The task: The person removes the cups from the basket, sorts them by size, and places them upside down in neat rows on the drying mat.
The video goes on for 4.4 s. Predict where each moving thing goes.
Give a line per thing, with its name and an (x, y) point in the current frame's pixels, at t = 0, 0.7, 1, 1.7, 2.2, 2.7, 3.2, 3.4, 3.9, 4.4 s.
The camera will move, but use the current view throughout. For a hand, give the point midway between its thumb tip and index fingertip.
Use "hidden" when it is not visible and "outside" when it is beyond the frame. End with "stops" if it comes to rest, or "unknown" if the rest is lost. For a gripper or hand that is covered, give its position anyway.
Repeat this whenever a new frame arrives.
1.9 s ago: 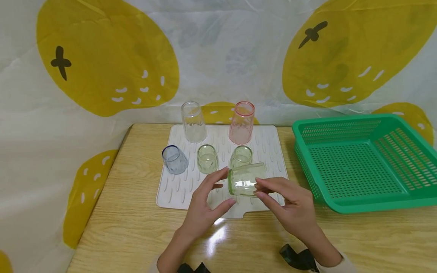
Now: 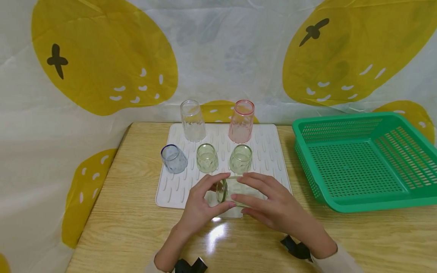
small green translucent cup: (238, 190) (234, 193) (234, 193) (238, 189) (257, 179) (271, 168) (275, 158) (275, 157) (270, 157) (270, 157)
left hand: (237, 191) (237, 193) (236, 192) (229, 192) (196, 191) (172, 192) (173, 195) stops
right hand: (242, 206) (237, 208) (238, 207) (246, 201) (263, 190) (278, 178) (281, 167) (280, 165) (277, 163) (277, 162)

